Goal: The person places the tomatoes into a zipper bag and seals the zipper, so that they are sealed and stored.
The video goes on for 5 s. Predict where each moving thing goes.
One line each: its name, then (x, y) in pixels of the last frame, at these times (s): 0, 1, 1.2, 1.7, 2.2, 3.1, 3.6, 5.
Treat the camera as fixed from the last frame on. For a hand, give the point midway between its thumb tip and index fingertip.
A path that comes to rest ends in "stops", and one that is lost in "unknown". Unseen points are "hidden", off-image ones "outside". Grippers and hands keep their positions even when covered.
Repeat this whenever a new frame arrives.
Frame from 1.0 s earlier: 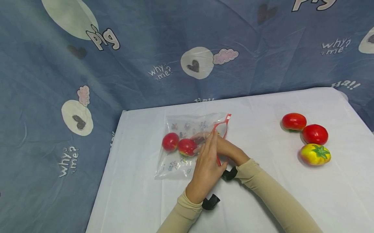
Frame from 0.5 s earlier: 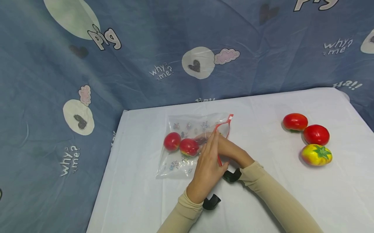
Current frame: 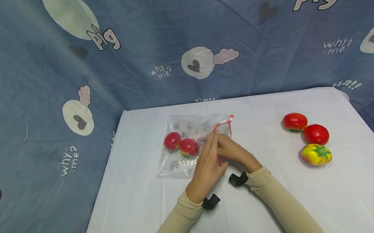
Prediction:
yellow tomato with green stem: (316, 154) (316, 154) (316, 154) (316, 154) (316, 154) (317, 155) (310, 155) (272, 155)
right hand: (202, 146) (226, 143) (237, 143) (269, 140) (293, 142) (303, 150) (299, 151) (267, 154)

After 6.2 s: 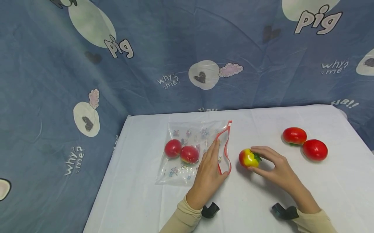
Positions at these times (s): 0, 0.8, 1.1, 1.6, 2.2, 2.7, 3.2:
yellow tomato with green stem: (250, 159) (236, 152) (231, 149) (226, 146) (220, 146) (217, 149) (207, 149)
right hand: (244, 160) (231, 152) (225, 149) (219, 147) (211, 148) (211, 151) (209, 151)

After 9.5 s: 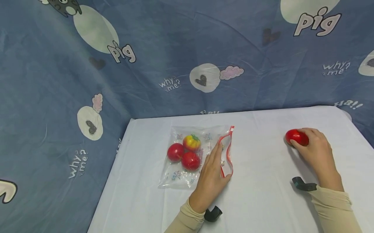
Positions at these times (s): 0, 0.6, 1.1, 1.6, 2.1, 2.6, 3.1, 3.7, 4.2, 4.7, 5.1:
red tomato: (297, 138) (297, 137) (297, 137) (297, 138) (293, 135) (281, 135) (262, 139) (247, 145) (237, 151) (231, 155) (229, 157)
right hand: (288, 136) (288, 136) (288, 136) (288, 136) (285, 135) (274, 135) (257, 140) (243, 145) (233, 152) (226, 156) (221, 158)

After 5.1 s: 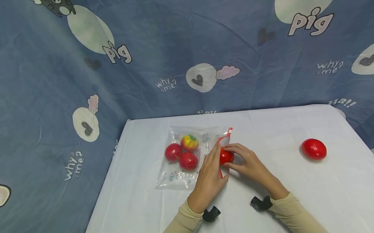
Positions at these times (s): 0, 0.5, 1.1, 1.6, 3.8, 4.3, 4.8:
red tomato: (226, 156) (223, 159) (219, 160) (204, 163) hidden (192, 173) (192, 173)
right hand: (218, 157) (215, 159) (213, 158) (208, 162) unknown

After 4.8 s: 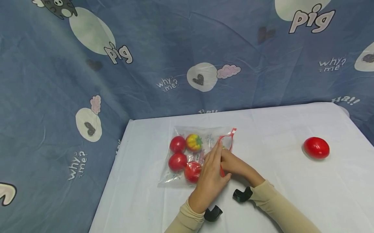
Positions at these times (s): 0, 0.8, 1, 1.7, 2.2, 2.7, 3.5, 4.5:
red tomato: (317, 148) (317, 148) (317, 148) (317, 148) (317, 148) (317, 148) (318, 147) (300, 146)
right hand: (206, 161) (214, 158) (219, 156) (244, 147) (268, 142) (295, 136) (307, 142) (291, 141)

